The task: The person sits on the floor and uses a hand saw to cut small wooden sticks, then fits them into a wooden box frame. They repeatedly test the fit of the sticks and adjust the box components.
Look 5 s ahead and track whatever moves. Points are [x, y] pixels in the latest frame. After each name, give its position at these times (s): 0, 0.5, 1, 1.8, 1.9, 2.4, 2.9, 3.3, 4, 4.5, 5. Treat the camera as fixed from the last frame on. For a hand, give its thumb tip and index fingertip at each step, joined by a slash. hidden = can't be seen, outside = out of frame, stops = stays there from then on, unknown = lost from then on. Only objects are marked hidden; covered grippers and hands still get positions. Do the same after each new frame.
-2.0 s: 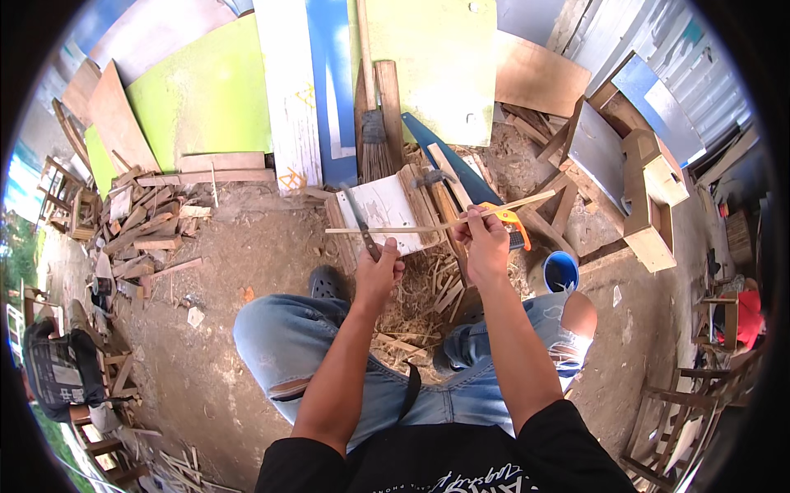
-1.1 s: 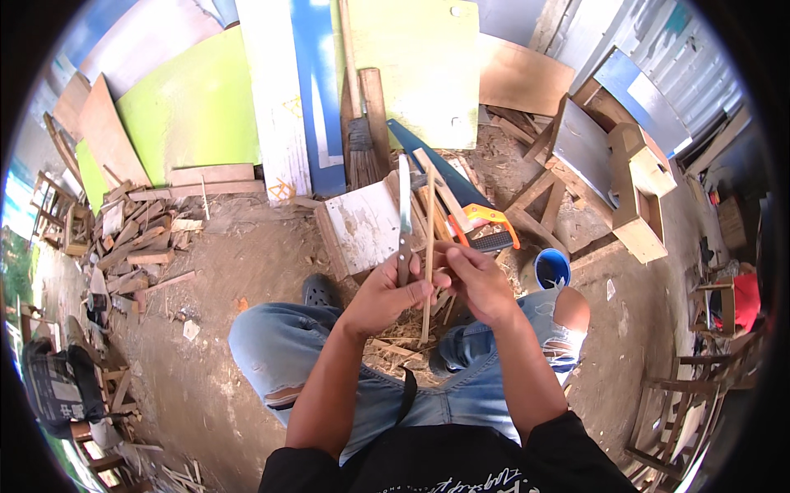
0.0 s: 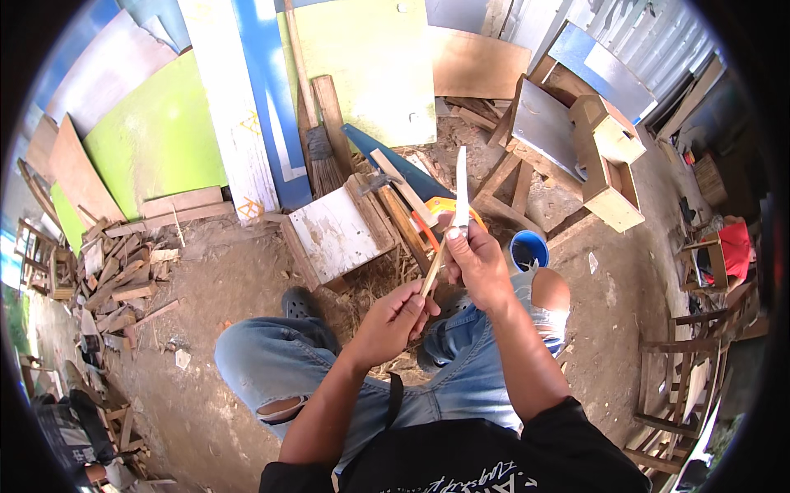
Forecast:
knife with dark handle: [462, 210] [409, 278] [462, 192] [412, 259] [416, 244] [398, 265] [436, 208] [496, 154] [426, 232] [422, 249] [475, 205]
thin pale wooden stick: [433, 271] [417, 239] [420, 240] [416, 234] [420, 239] [411, 237] [416, 238] [433, 248] [421, 241] [421, 243] [427, 246]
left hand: [424, 298]/[435, 283] [406, 286]/[416, 293] [408, 289]/[419, 274] [404, 288]/[417, 274] [405, 292]/[418, 278] [395, 285]/[400, 274] [398, 285]/[407, 271] [407, 299]/[418, 285] [404, 294]/[411, 276] stops
right hand: [451, 227]/[441, 236] [430, 287]/[428, 271] [475, 219]/[474, 216] [445, 264]/[449, 255] [447, 251]/[450, 242] [429, 276]/[432, 263] [464, 227]/[465, 222] [503, 171]/[507, 176] [451, 248]/[458, 248] [445, 268]/[451, 269] [475, 236]/[472, 240]

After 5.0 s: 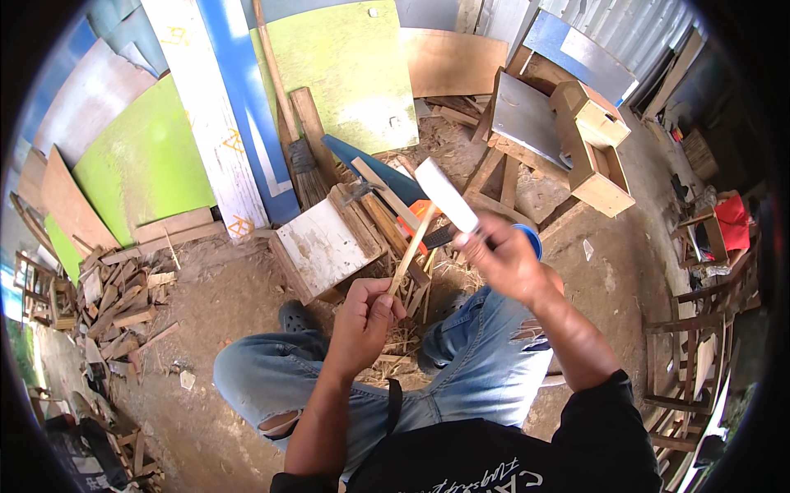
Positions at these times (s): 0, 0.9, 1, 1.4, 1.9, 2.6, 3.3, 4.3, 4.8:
knife with dark handle: [454, 206] [410, 246] [401, 248] [375, 275] [461, 155] [374, 201] [354, 227] [365, 200] [405, 172]
thin pale wooden stick: [411, 251] [327, 232] [328, 220] [371, 218] [376, 224] [364, 235] [339, 248] [335, 244] [351, 248]
left hand: [390, 298]/[393, 287] [348, 270]/[366, 270] [349, 271]/[365, 272] [379, 285]/[382, 286] [378, 290]/[386, 284] [366, 298]/[369, 291] [342, 306]/[353, 301] [333, 307]/[352, 306] [339, 313]/[357, 317]
right hand: [457, 238]/[455, 242] [408, 274]/[398, 274] [415, 270]/[403, 262] [407, 281]/[397, 260] [470, 184]/[470, 165] [403, 203]/[402, 192] [382, 238]/[377, 221] [390, 217]/[389, 199] [409, 182]/[412, 172]

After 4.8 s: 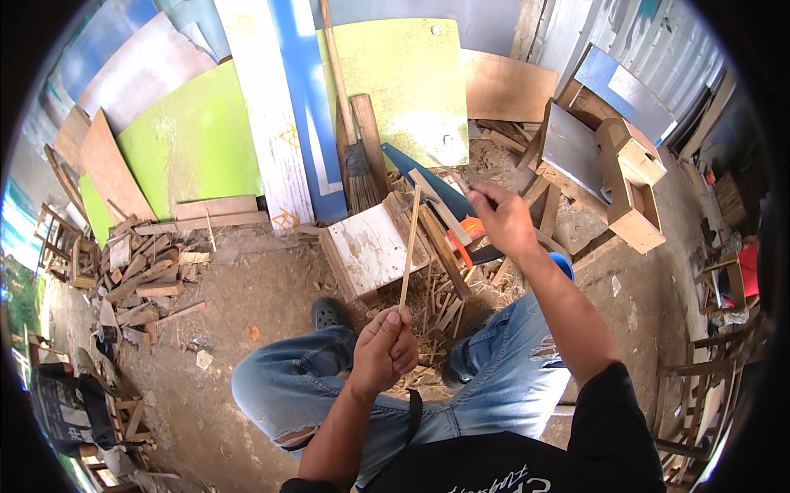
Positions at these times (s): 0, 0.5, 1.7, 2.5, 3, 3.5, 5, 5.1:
knife with dark handle: [464, 187] [449, 192] [440, 187] [405, 288] [413, 257] [433, 234] [401, 271] [429, 223]
left hand: [389, 311]/[406, 316] [390, 309]/[408, 315] [395, 312]/[414, 320] [386, 304]/[406, 311] [399, 302]/[411, 301] [409, 304]/[414, 299] [386, 300]/[403, 305] [390, 303]/[407, 307]
right hand: [468, 198]/[469, 189] [465, 206]/[467, 196] [465, 209]/[464, 214] [431, 296]/[435, 293] [410, 289]/[411, 289] [424, 262]/[423, 269] [430, 282]/[423, 264] [448, 238]/[443, 224]

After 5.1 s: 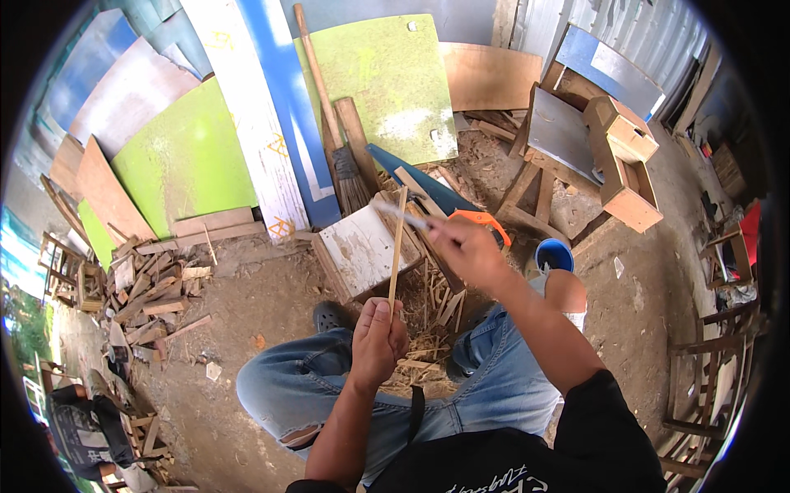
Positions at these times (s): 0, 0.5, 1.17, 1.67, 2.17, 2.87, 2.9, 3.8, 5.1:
knife with dark handle: [413, 221] [429, 189] [401, 242] [397, 261] [431, 192] [399, 266] [392, 286] [457, 181] [412, 244]
left hand: [380, 302]/[398, 305] [377, 302]/[396, 306] [373, 301]/[392, 306] [380, 302]/[396, 305] [387, 305]/[403, 307] [379, 305]/[403, 310] [379, 303]/[402, 307] [390, 307]/[411, 320] [397, 307]/[411, 320]
right hand: [433, 234]/[428, 220] [443, 213]/[439, 198] [434, 249]/[425, 232] [436, 254]/[427, 238] [460, 213]/[456, 197] [441, 253]/[433, 232] [434, 270]/[424, 250] [464, 209]/[461, 191] [443, 254]/[442, 236]

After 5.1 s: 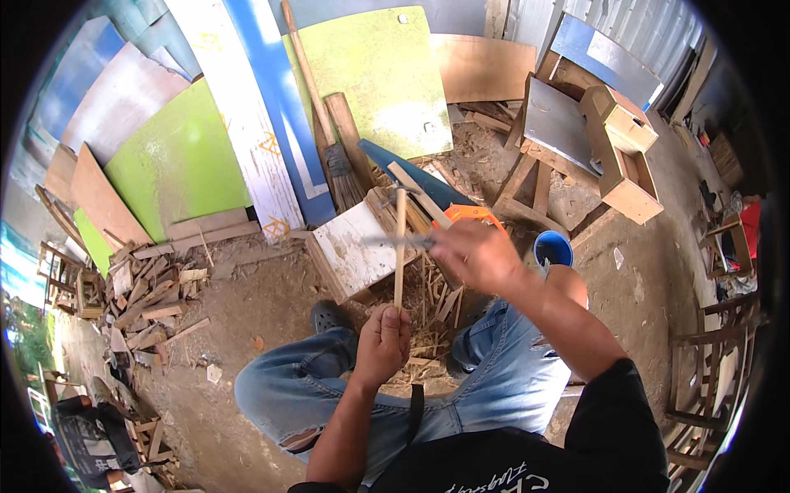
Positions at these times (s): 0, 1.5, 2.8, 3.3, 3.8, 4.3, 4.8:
knife with dark handle: [407, 242] [378, 259] [351, 236] stops
thin pale wooden stick: [400, 251] [427, 266] [442, 255] [626, 155] [612, 152] [615, 166] [617, 170]
left hand: [392, 308]/[407, 320] [392, 297]/[388, 306] [403, 238]/[415, 219] [399, 229]/[402, 218] [398, 226]/[404, 224] [407, 227]/[414, 224] [408, 226]/[416, 227]
right hand: [438, 252]/[437, 234] [429, 293]/[405, 272] [472, 288]/[472, 266] [631, 174]/[631, 168] [617, 164]/[615, 161] stops

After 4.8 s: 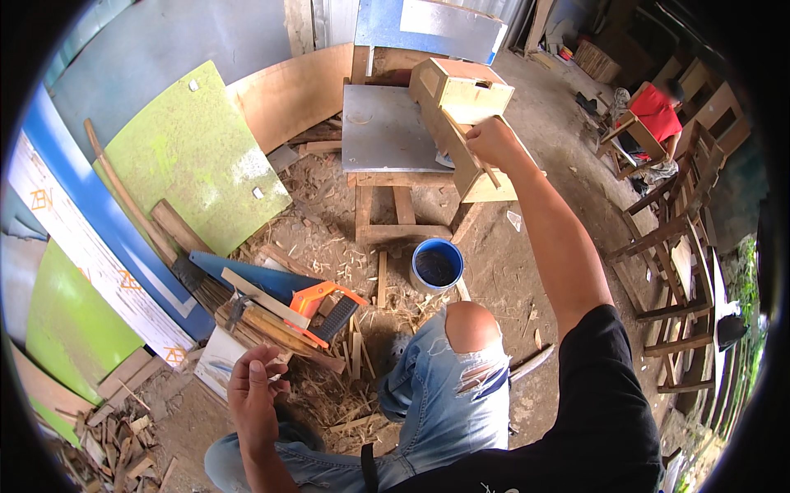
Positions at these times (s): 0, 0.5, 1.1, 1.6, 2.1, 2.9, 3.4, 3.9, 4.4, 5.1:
thin pale wooden stick: [473, 150] [471, 148] [471, 149] [470, 148] [479, 157] [494, 161] [477, 151] [483, 156] stops
left hand: [251, 360]/[263, 348] [252, 361]/[264, 349] [254, 360]/[265, 347] [258, 358]/[268, 347] [226, 346]/[236, 337] [220, 356]/[219, 347] [219, 359]/[219, 350] [220, 364]/[219, 353] [223, 362]/[223, 353] [227, 359]/[227, 350]
right hand: [473, 143]/[465, 141] [474, 143]/[466, 144] [473, 142]/[469, 145] [472, 141]/[467, 145] [472, 146]/[468, 139] [481, 146]/[481, 141] [502, 170]/[509, 158] [495, 183]/[503, 167] [499, 177]/[501, 168] [499, 178]/[502, 170]

